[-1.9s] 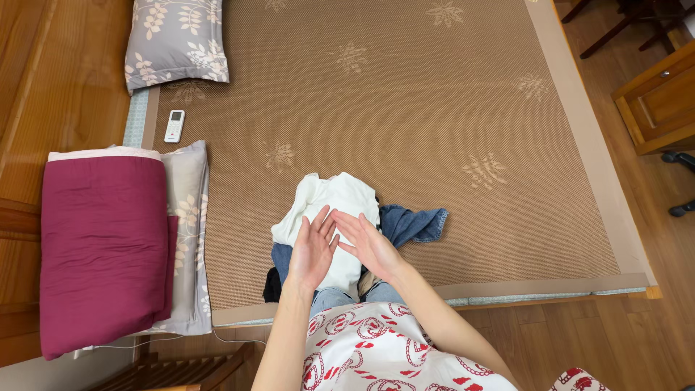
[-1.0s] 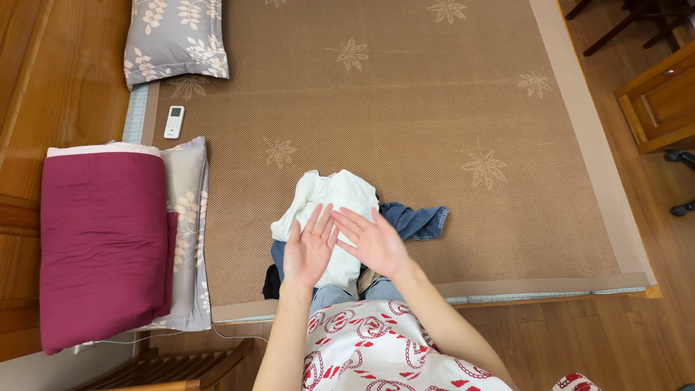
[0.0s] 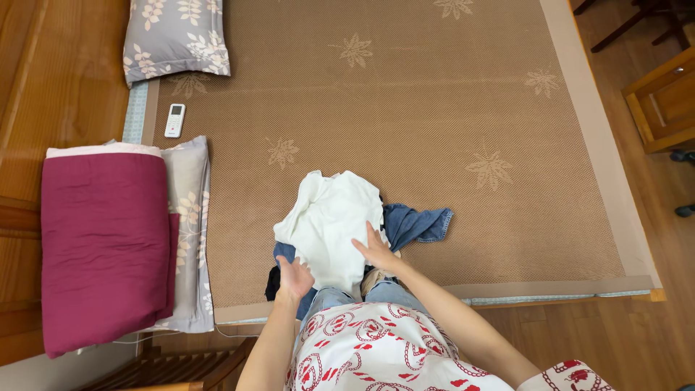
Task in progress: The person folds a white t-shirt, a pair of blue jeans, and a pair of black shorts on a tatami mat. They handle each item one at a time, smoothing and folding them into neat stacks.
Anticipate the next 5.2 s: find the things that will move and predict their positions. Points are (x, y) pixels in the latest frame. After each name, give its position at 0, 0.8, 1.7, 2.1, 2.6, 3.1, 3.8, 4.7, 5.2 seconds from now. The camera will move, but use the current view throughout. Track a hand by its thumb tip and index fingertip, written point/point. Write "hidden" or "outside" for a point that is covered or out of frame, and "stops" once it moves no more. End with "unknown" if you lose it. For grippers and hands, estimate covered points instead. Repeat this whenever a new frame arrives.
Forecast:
white t-shirt: (331, 226) (319, 191) (309, 235) (302, 266) (306, 270) (324, 291) (318, 272) (316, 259) (319, 255)
left hand: (276, 250)/(304, 251) (318, 255)/(310, 256) (305, 247)/(317, 261) (289, 227)/(302, 223) (329, 260)/(340, 256) (311, 221)/(326, 246) (291, 240)/(286, 222) (316, 223)/(312, 198) (337, 239)/(327, 221)
right hand: (348, 240)/(366, 216) (346, 243)/(355, 232) (327, 232)/(331, 248) (325, 249)/(322, 266) (349, 191)/(350, 168) (374, 202)/(352, 182) (398, 217)/(382, 180) (349, 232)/(344, 216) (343, 229)/(340, 214)

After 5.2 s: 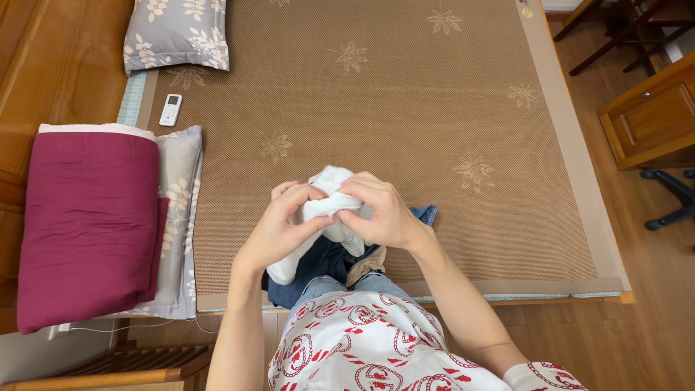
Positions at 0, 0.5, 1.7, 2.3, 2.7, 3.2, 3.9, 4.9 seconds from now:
white t-shirt: (326, 212) (314, 217) (321, 209) (315, 252) (325, 234) (337, 211) (316, 213) (285, 200)
left hand: (334, 222)/(325, 204) (307, 199)/(297, 191) (214, 200)/(213, 187) (262, 177)/(251, 166) (327, 198)/(322, 174) (339, 231)/(315, 144) (289, 180)/(303, 161) (240, 164)/(241, 149)
right hand: (341, 213)/(338, 197) (344, 208)/(343, 193) (433, 170)/(423, 165) (416, 242)/(389, 255) (342, 186)/(332, 166) (344, 174)/(347, 162) (340, 221)/(321, 165) (323, 233)/(320, 218)

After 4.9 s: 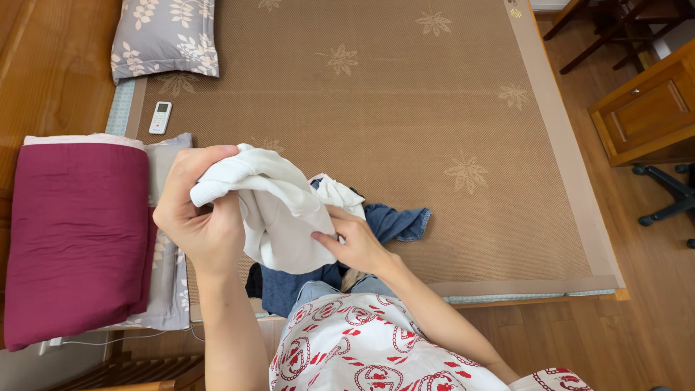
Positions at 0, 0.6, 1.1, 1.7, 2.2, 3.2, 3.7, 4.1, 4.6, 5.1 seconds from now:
white t-shirt: (277, 206) (306, 197) (345, 230) (332, 218) (333, 204) (318, 210) (347, 207) (346, 192) (331, 265) (335, 226)
left hand: (230, 172)/(230, 157) (209, 176)/(211, 156) (333, 236)/(352, 215) (336, 175)/(344, 151) (275, 164)/(255, 138) (218, 199)/(238, 184) (325, 225)/(325, 210) (236, 188)/(246, 183) (263, 212)/(262, 213) (322, 172)/(330, 139)
right hand: (317, 238)/(313, 223) (405, 181)/(395, 181) (349, 165)/(351, 172) (385, 184)/(368, 152) (415, 152)/(410, 149) (416, 162)/(411, 152) (412, 150)/(407, 145) (482, 125)/(470, 129) (440, 245)/(424, 258) (355, 181)/(340, 175)

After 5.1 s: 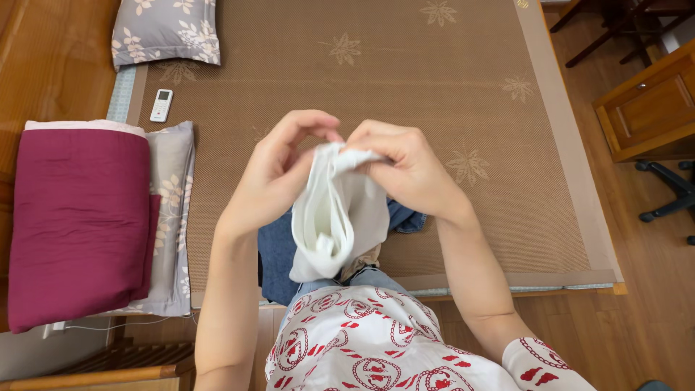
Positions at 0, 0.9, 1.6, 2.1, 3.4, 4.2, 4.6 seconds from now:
white t-shirt: (337, 212) (317, 180) (306, 155) (315, 169) (331, 222) (347, 239) (319, 200)
left hand: (325, 156)/(333, 124) (312, 128)/(314, 118) (278, 109)/(275, 98) (261, 123)/(261, 109) (336, 199)/(344, 179) (326, 244)/(344, 222) (311, 158)/(319, 151)
right hand: (358, 167)/(342, 161) (341, 184)/(339, 152) (336, 186)/(334, 162) (380, 169)/(373, 156) (332, 214)/(320, 204) (339, 218)/(326, 211) (346, 227)/(330, 211)

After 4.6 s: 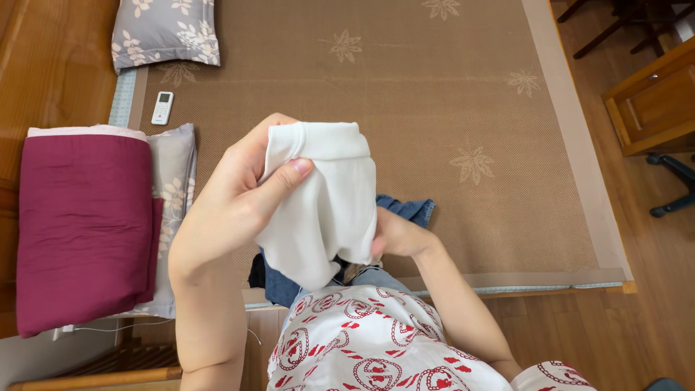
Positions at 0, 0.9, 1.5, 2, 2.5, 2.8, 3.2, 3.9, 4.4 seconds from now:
white t-shirt: (320, 201) (348, 233) (353, 199) (339, 212) (356, 233) (344, 205) (314, 205) (308, 207) (322, 214)
left hand: (309, 160)/(317, 153) (330, 215)/(350, 168) (319, 247)/(311, 203) (302, 215)/(311, 209) (297, 188)/(304, 173) (298, 225)/(273, 198) (329, 225)/(339, 205) (290, 204)/(283, 181) (274, 192)/(273, 176)
right hand: (349, 227)/(332, 211) (396, 227)/(369, 202) (390, 171)/(366, 167) (393, 163)/(399, 121) (353, 203)/(342, 205) (355, 162)/(338, 163) (332, 176)/(312, 182) (314, 220)/(312, 183) (329, 227)/(313, 180)

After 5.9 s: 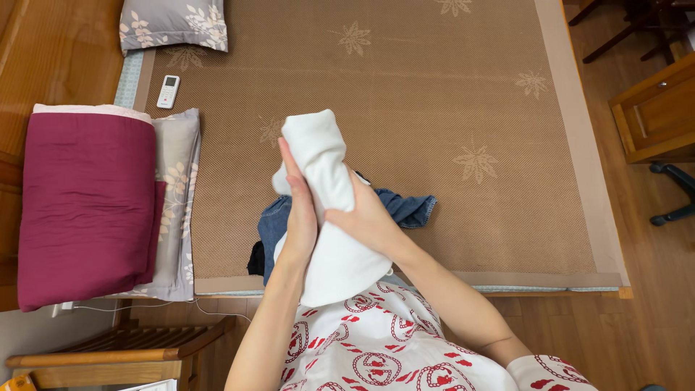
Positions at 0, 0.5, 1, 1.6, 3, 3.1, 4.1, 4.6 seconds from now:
white t-shirt: (331, 206) (342, 223) (346, 211) (345, 201) (352, 204) (362, 210) (402, 237) (390, 241)
left hand: (285, 176)/(281, 138) (298, 151)/(291, 148) (294, 165)/(282, 145) (307, 191)/(332, 186) (365, 238)/(356, 199) (365, 249)/(360, 214) (324, 258)/(321, 245) (316, 256)/(308, 240)
right hand: (329, 213)/(329, 165) (366, 203)/(352, 180) (382, 191)/(363, 183) (371, 199)/(355, 169) (365, 191)/(357, 188) (376, 197)/(368, 195) (401, 222)/(428, 204) (360, 252)/(373, 234)

